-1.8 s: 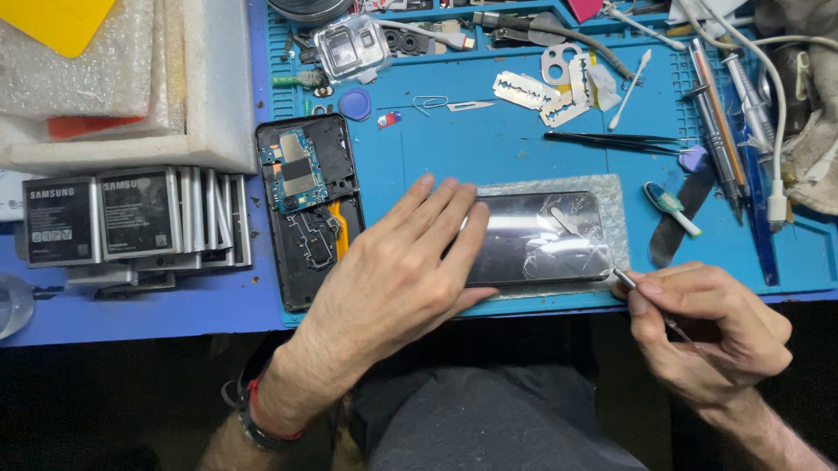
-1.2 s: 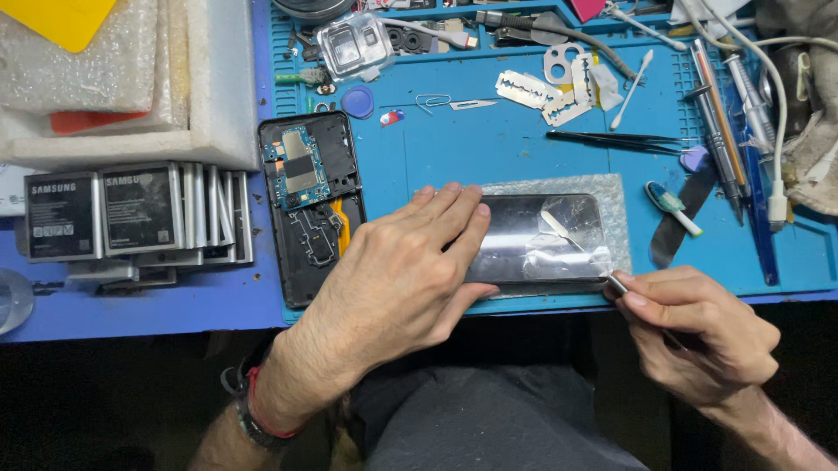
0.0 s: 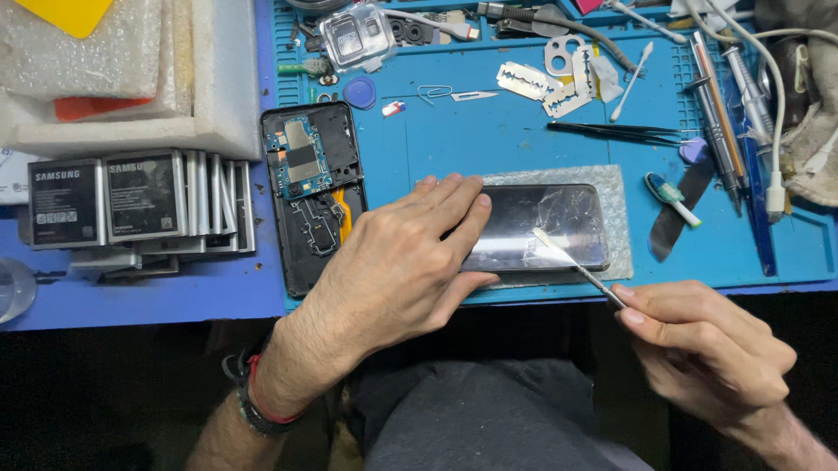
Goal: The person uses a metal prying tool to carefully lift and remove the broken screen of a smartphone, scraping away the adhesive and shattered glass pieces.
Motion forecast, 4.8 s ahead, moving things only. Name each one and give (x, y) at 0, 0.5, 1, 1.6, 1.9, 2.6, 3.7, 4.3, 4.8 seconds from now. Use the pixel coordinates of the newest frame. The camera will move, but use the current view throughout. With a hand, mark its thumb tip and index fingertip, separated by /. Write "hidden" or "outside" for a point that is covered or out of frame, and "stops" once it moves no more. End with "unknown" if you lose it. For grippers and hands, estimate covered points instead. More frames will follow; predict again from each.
metal prying tool: (614, 300) (622, 287) (615, 292) (616, 294) (620, 288) (611, 298) (596, 318) (590, 322) (603, 295)
right hand: (620, 309)/(634, 318) (618, 291)/(634, 303) (611, 297)/(623, 306) (611, 301)/(623, 310) (624, 295)/(639, 301) (611, 300)/(623, 314) (592, 334)/(610, 341) (581, 331)/(604, 340) (603, 304)/(619, 316)

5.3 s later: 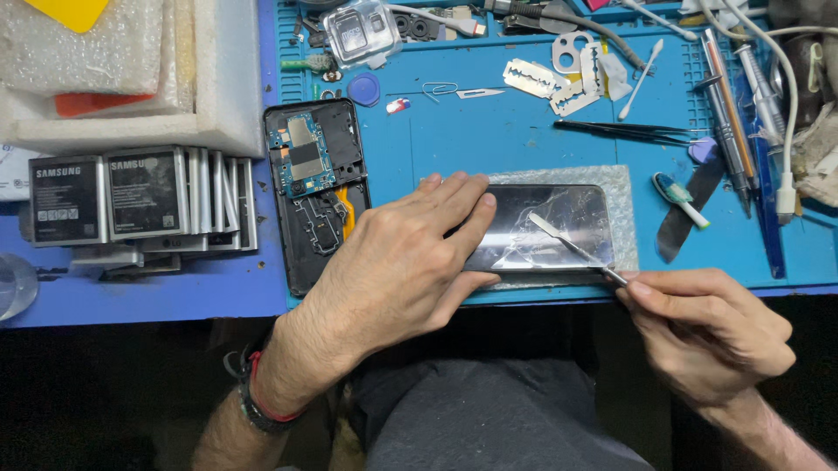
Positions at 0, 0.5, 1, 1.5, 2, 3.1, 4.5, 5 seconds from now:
metal prying tool: (619, 279) (622, 272) (624, 261) (615, 270) (603, 270) (594, 297) (583, 323) (596, 303)
right hand: (617, 283)/(635, 298) (617, 276)/(638, 287) (622, 264)/(638, 274) (609, 270)/(625, 288) (596, 273)/(606, 287) (595, 308)/(600, 313) (585, 334)/(591, 341) (604, 309)/(611, 322)

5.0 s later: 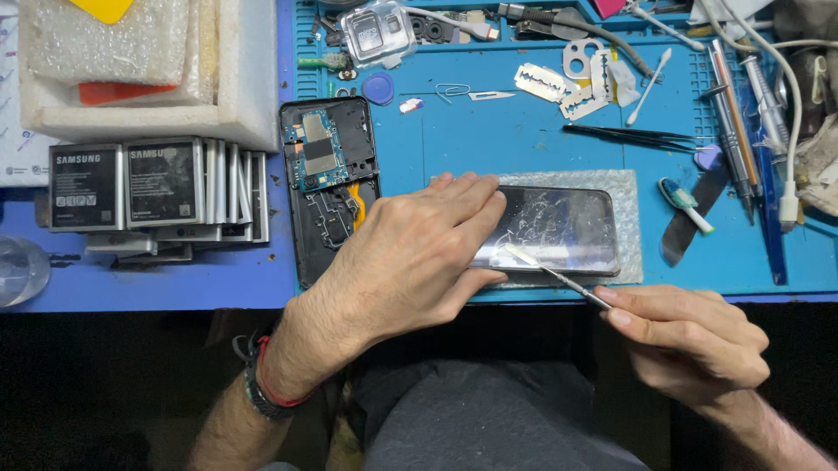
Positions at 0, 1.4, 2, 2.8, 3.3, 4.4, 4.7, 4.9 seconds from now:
metal prying tool: (601, 304) (585, 292) (589, 303) (580, 322) (606, 308) (604, 316) stops
smartphone with cracked screen: (524, 230) (526, 228) (524, 230) (529, 227) (554, 217) (549, 222) stops
left hand: (500, 284)/(498, 202) (507, 281)/(497, 201) (505, 284)/(497, 203) (522, 281)/(504, 205) (470, 272)/(462, 191) (489, 273)/(478, 190) stops
right hand: (608, 309)/(615, 322) (588, 306)/(585, 307) (600, 326)/(594, 319) (601, 357)/(584, 336) (602, 318)/(615, 325) (595, 331)/(619, 340) (597, 331)/(623, 342) (592, 325)/(621, 340)

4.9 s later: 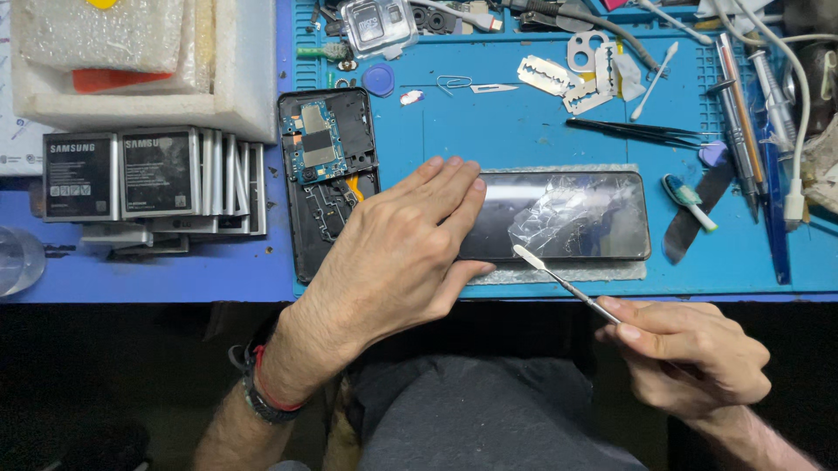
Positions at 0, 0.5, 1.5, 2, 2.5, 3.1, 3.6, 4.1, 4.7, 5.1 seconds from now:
metal prying tool: (606, 314) (610, 309) (608, 325) (612, 323) (623, 321) (589, 310) (583, 292) (599, 280) (628, 259) (608, 266)
right hand: (593, 322)/(622, 337) (613, 320)/(633, 332) (603, 343)/(632, 352) (608, 339)/(636, 345) (615, 335)/(639, 348) (579, 319)/(600, 330) (588, 301)/(598, 315) (599, 279)/(612, 299) (631, 254)/(637, 279) (609, 267)/(621, 287)

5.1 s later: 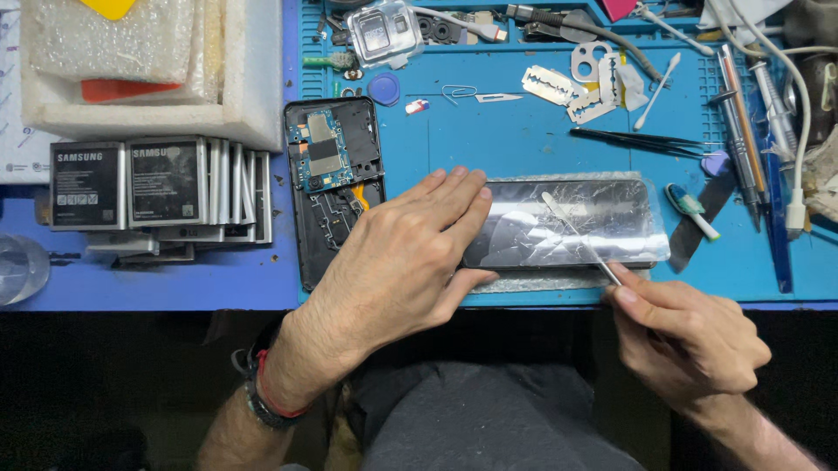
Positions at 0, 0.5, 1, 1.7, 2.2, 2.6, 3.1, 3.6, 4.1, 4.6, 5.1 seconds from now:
metal prying tool: (611, 275) (592, 287) (603, 267) (597, 283) (602, 265) (592, 279) (590, 271) (573, 277) (579, 285) (585, 296) (582, 304)
right hand: (612, 276)/(624, 296) (597, 292)/(601, 306) (604, 270)/(613, 288) (604, 282)/(608, 305) (605, 262)/(614, 282) (594, 283)/(601, 296) (591, 270)/(603, 293) (579, 283)/(582, 298) (582, 293)/(587, 308) (581, 306)/(600, 317) (580, 316)/(602, 327)

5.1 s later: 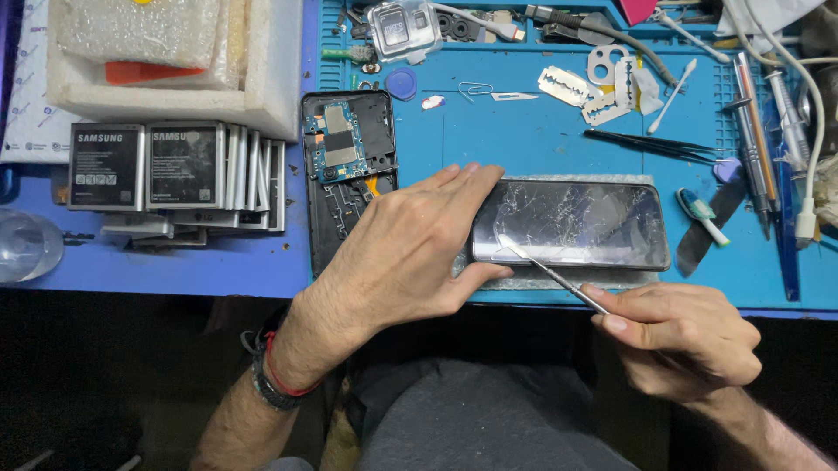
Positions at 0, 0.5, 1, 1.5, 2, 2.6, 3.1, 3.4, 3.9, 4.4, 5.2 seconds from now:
metal prying tool: (591, 302) (590, 321) (598, 307) (586, 309) (622, 320) (581, 313) (600, 307) (593, 309) (570, 321) stops
right hand: (589, 314)/(610, 325) (597, 327)/(608, 343) (597, 315)/(618, 324) (585, 317)/(608, 331) (620, 332)/(646, 342) (579, 326)/(590, 337) (594, 317)/(617, 326) (587, 317)/(615, 332) (596, 369)/(577, 341) (604, 368)/(584, 338) (601, 364)/(587, 343)

